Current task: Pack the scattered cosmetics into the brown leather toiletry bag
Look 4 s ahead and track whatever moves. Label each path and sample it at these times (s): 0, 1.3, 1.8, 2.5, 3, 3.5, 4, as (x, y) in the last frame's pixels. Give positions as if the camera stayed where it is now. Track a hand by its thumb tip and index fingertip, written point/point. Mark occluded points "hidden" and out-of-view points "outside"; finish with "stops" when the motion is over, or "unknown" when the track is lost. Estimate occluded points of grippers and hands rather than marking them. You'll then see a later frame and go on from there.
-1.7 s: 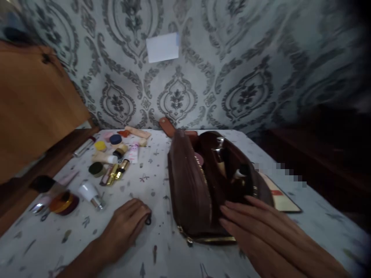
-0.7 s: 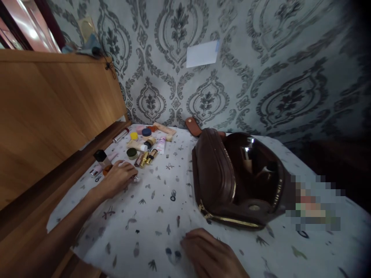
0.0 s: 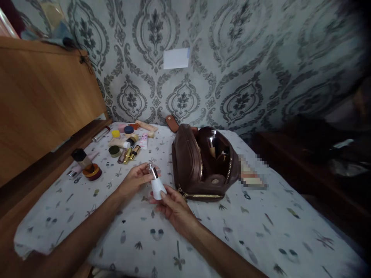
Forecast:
white bottle with silver cap: (157, 184) (197, 148) (223, 152) (215, 161) (215, 162) (211, 167) (214, 170)
left hand: (155, 174)/(157, 168) (204, 155)/(196, 133) (224, 161)/(232, 143) (212, 163)/(219, 147) (215, 185)/(222, 179) (211, 202)/(220, 194) (206, 203)/(217, 196)
right hand: (160, 191)/(155, 186) (217, 186)/(212, 173) (220, 203)/(212, 193) (218, 158)/(214, 148) (214, 159)/(212, 154) (216, 162)/(210, 159) (219, 162)/(214, 166)

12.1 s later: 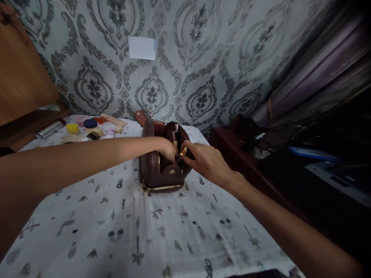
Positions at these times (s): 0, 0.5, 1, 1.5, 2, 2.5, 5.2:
white bottle with silver cap: hidden hidden hidden (173, 157) (174, 159) (173, 165) (170, 158)
right hand: (184, 155)/(184, 151) (184, 155)/(185, 150) (183, 156)/(183, 149) (183, 155)/(183, 149) (183, 176)/(180, 167) (183, 181)/(176, 175) unknown

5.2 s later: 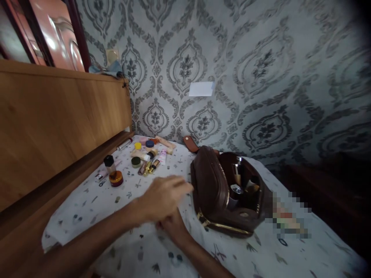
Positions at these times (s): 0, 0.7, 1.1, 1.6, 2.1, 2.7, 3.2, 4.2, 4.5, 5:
small dark and gold dropper bottle: (154, 166) (154, 166) (159, 170) (169, 188) (166, 191) stops
left hand: (180, 191)/(189, 192) (152, 170)/(152, 167) (156, 170)/(156, 170) (166, 177)/(166, 179) (166, 177)/(167, 181) (166, 176)/(165, 183) (164, 175)/(164, 180) (163, 173)/(156, 183) stops

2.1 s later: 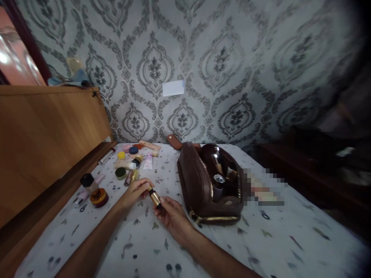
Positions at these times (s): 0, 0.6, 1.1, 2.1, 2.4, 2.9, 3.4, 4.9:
left hand: (151, 183)/(154, 188) (151, 183)/(152, 189) (149, 182)/(151, 187) (148, 180)/(143, 192) (147, 179)/(143, 189) (148, 181)/(144, 190) (147, 184)/(151, 183) (148, 186)/(149, 187)

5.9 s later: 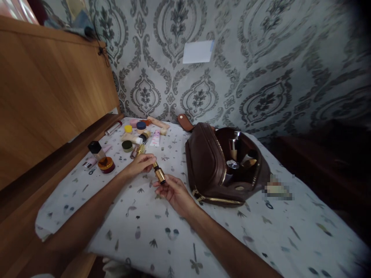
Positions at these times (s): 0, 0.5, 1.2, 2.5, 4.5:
small dark and gold dropper bottle: (159, 174) (160, 175) (157, 196) (222, 133) hidden
left hand: (158, 158)/(152, 166) (158, 159)/(155, 167) (166, 170)/(164, 175) (168, 170)/(164, 179) unknown
right hand: (165, 175)/(160, 179) (166, 174)/(156, 178) (164, 181)/(160, 178) (225, 130)/(223, 127) unknown

